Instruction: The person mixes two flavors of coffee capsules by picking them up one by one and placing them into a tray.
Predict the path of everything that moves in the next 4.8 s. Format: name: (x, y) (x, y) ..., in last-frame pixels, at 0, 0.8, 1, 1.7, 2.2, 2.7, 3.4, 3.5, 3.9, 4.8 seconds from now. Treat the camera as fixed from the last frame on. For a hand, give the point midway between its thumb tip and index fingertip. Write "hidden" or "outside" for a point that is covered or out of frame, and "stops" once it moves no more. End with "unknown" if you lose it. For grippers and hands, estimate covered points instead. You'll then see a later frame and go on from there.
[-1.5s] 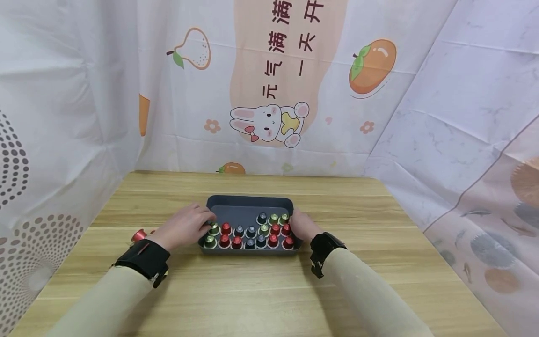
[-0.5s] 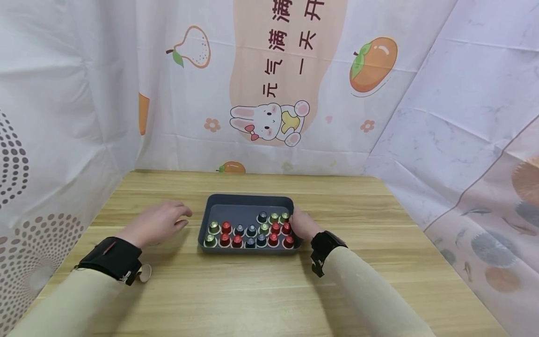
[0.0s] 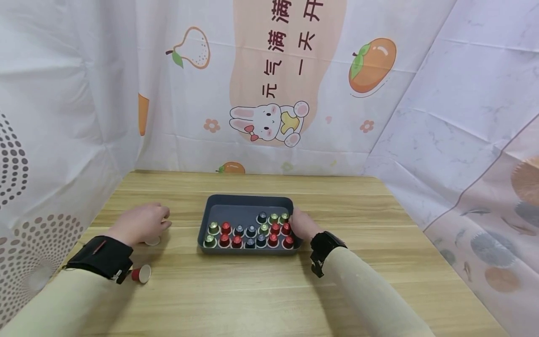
red coffee capsule: hidden hidden hidden (174, 231) (183, 215) (191, 209) (201, 204) (203, 204) (209, 204) (215, 209)
left hand: (171, 226) (163, 238) (165, 238) (174, 236) (186, 219) (196, 212) (209, 207) (210, 208) (217, 208) (223, 212)

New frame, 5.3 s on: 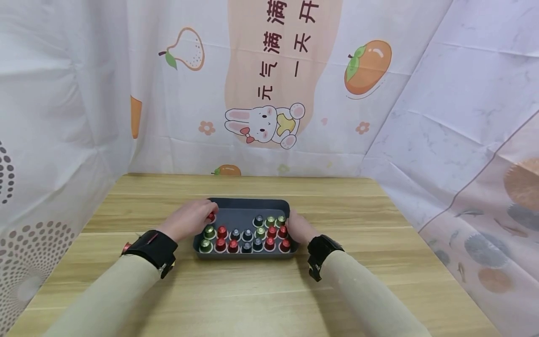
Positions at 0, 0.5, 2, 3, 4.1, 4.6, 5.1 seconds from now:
left hand: (217, 220) (217, 221) (210, 217) (162, 235) (139, 248) unknown

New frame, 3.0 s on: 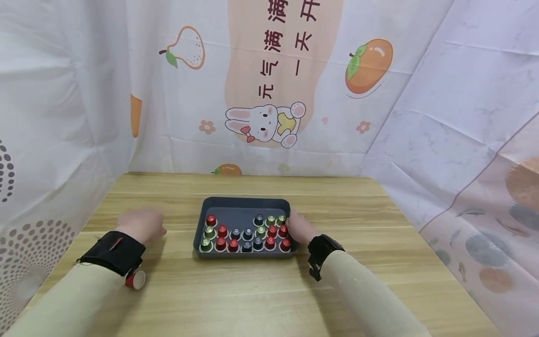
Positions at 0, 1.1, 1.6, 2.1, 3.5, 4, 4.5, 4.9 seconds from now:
red coffee capsule: hidden (133, 250) hidden hidden (190, 209) (201, 206) (213, 207) (217, 209)
left hand: (162, 234) (139, 247) unknown

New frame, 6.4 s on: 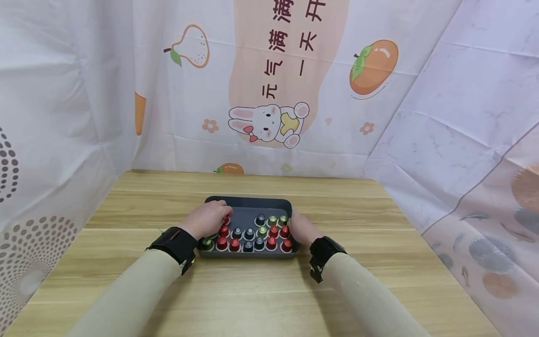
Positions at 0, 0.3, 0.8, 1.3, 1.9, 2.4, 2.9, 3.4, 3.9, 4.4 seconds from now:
left hand: (231, 219) (230, 222) (229, 221) (224, 222) (206, 226) (189, 234) (171, 252) (148, 272) unknown

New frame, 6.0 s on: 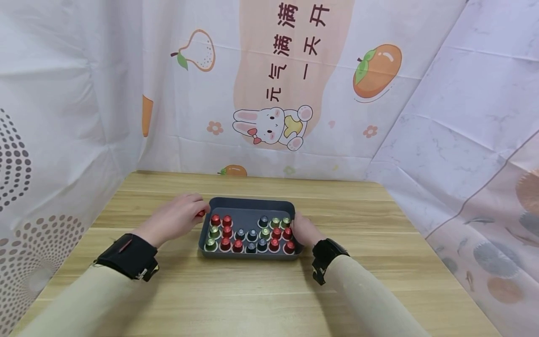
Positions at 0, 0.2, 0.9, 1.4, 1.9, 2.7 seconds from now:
red coffee capsule: (201, 213) (207, 212) (224, 211) (231, 211) (237, 213) hidden
left hand: (209, 219) (214, 219) (231, 217) (237, 218) (242, 218) unknown

